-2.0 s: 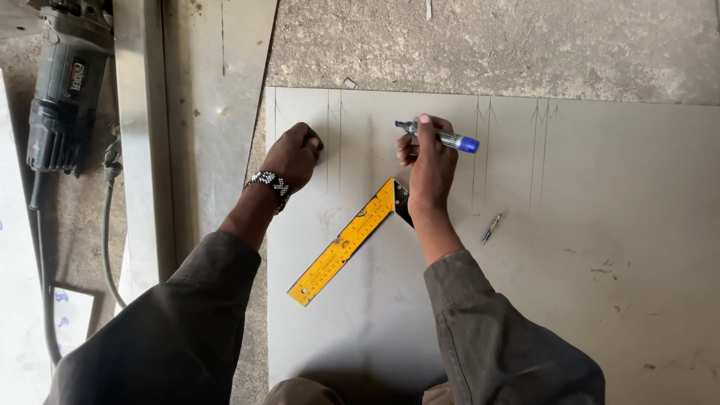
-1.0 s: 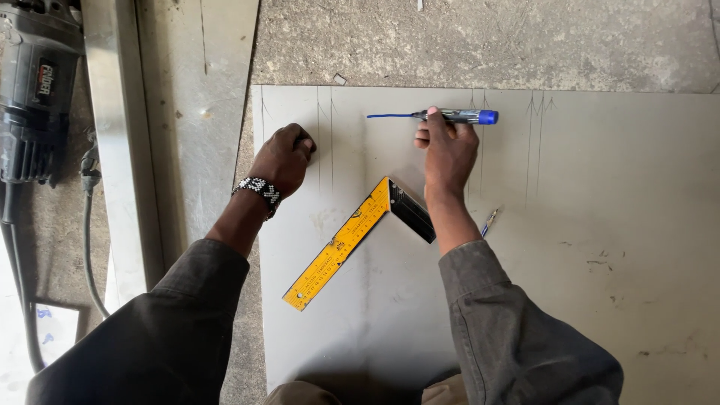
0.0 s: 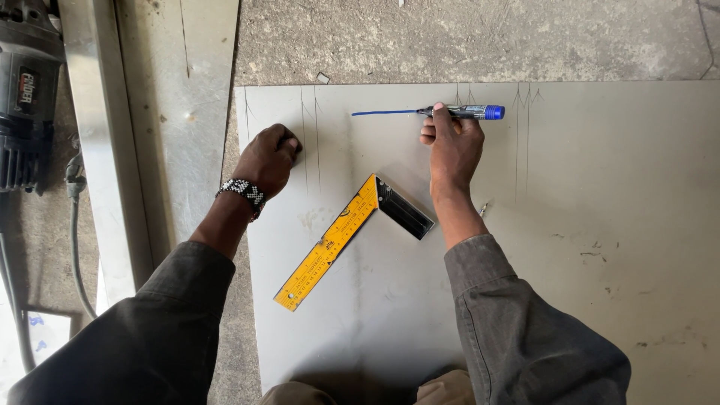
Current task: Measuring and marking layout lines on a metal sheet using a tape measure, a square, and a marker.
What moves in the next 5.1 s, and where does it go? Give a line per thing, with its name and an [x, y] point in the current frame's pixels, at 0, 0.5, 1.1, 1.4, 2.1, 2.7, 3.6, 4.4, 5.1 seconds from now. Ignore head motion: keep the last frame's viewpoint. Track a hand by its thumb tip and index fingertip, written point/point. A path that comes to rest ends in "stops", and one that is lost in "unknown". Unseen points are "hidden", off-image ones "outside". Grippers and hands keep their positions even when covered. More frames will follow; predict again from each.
blue marker pen: [461, 111] [463, 108] [463, 103] [393, 102] [378, 94] [364, 97] [460, 95] [474, 99] [482, 109]
right hand: [439, 108]/[432, 115] [438, 107]/[436, 112] [435, 101]/[431, 104] [372, 110]/[372, 107] [355, 105]/[357, 102] [341, 106]/[345, 103] [433, 91]/[429, 97] [450, 102]/[447, 103] [456, 109]/[455, 110]

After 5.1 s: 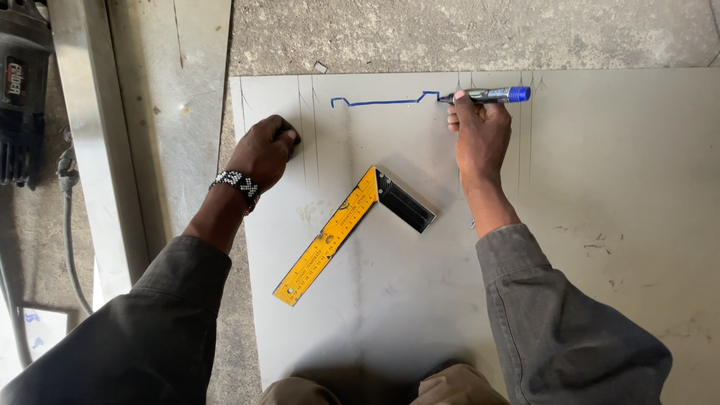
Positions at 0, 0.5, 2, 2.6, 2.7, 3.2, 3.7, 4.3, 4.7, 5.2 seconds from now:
blue marker pen: [486, 96] [480, 102] [369, 126] [244, 109] [234, 102] [236, 101] [293, 92] [313, 112] [326, 105] [364, 109]
left hand: [290, 134]/[296, 142] [291, 133]/[297, 141] [236, 152]/[230, 147] [254, 193]/[208, 167] [257, 191]/[209, 166] [253, 193]/[208, 166] [253, 191]/[209, 167] [253, 193]/[209, 168] [256, 193]/[208, 167] [260, 193]/[215, 167]
right hand: [459, 96]/[457, 97] [457, 104]/[453, 104] [354, 124]/[359, 119] [216, 122]/[223, 117] [203, 111]/[219, 112] [214, 111]/[216, 111] [264, 101]/[265, 103] [294, 122]/[293, 122] [303, 115]/[301, 113] [335, 112]/[326, 100]

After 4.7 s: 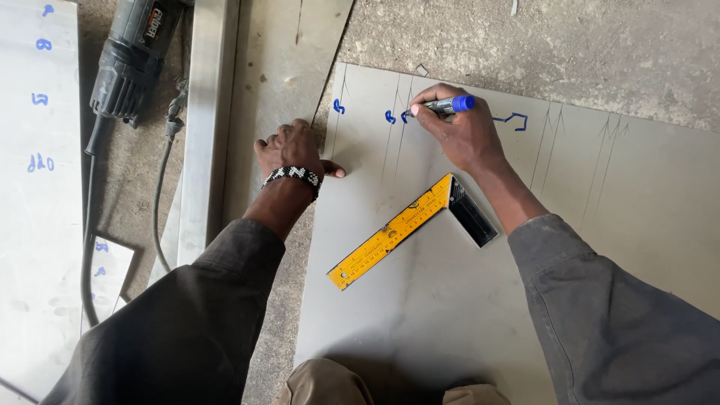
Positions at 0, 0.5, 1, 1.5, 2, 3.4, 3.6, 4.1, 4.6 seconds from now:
blue marker pen: [441, 107] [481, 118] [440, 144] [426, 163] [410, 156] [448, 92] [449, 92] [449, 82] [609, 85]
left hand: [339, 175]/[301, 142] [341, 177]/[306, 143] [341, 176]/[308, 143] [340, 175]/[307, 142] [340, 176]/[306, 141] [349, 180]/[313, 151] stops
right hand: [416, 112]/[413, 109] [453, 115]/[446, 102] [437, 150]/[429, 144] [439, 177]/[413, 157] [421, 177]/[399, 159] [425, 110]/[421, 105] [426, 109]/[423, 108] [424, 99]/[423, 97] [567, 96]/[564, 96]

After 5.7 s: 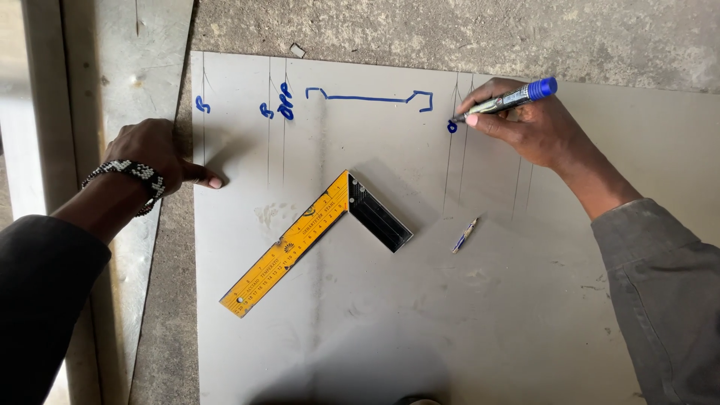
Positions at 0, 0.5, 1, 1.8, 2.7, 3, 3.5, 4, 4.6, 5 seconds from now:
blue marker pen: [504, 102] [506, 91] [522, 97] [593, 114] [634, 113] [652, 106] [614, 111] [627, 120] [575, 175] [520, 155]
left hand: [225, 186]/[175, 163] [224, 186]/[173, 163] [224, 188]/[175, 165] [225, 185]/[174, 169] [222, 180]/[176, 168] [220, 180]/[173, 165] [221, 183]/[170, 168] [225, 180]/[175, 170] [231, 183]/[179, 164] [222, 119]/[186, 101]
right hand: [470, 118]/[463, 118] [471, 106]/[465, 102] [486, 109]/[478, 106] [554, 121]/[548, 122] [597, 109]/[585, 102] [613, 100]/[601, 99] [580, 113]/[572, 109] [590, 120]/[582, 113] [556, 167]/[540, 154] [492, 154]/[500, 144]

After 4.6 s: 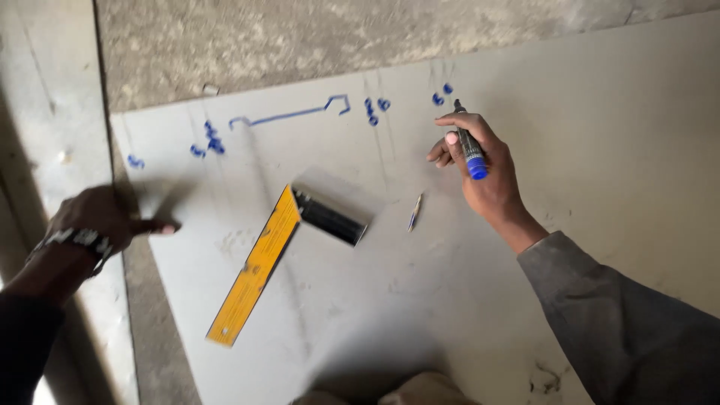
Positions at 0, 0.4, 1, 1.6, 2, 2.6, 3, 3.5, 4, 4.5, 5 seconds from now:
blue marker pen: [469, 142] [425, 136] [417, 109] [417, 128] [416, 165] outside outside outside outside outside outside
left hand: [184, 228]/[132, 224] [159, 173]/[120, 165] outside [24, 13]/[25, 39] outside outside outside outside outside outside outside
right hand: [450, 139]/[439, 131] [403, 141]/[408, 130] [403, 106]/[402, 99] [400, 128]/[400, 127] [386, 166]/[387, 157] unknown

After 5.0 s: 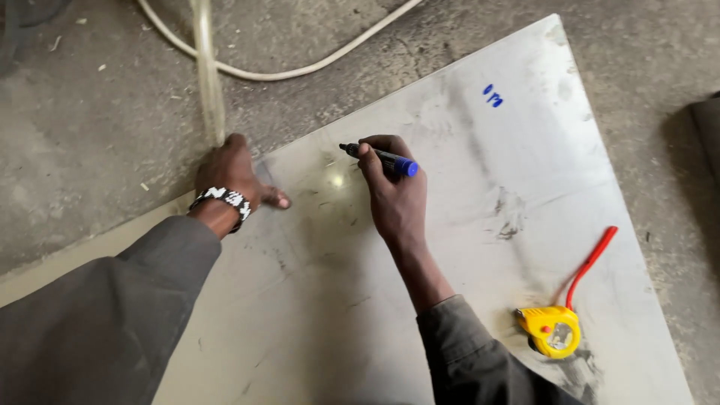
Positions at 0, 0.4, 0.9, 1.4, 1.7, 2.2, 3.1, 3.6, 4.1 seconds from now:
blue marker pen: [381, 158] [370, 165] [369, 176] [339, 176] [342, 176] [319, 206] [260, 218] [260, 223] [541, 127]
left hand: [283, 202]/[240, 156] [285, 202]/[242, 157] [281, 199]/[242, 157] [285, 205]/[245, 158] [286, 205]/[245, 155] [233, 199]/[166, 152] [190, 257]/[136, 207] stops
right hand: [363, 147]/[364, 142] [350, 154]/[350, 153] [353, 166]/[354, 166] [319, 163]/[324, 162] [320, 164]/[324, 161] [292, 204]/[304, 194] [228, 214]/[244, 203] [239, 217]/[252, 206] [524, 111]/[523, 111]

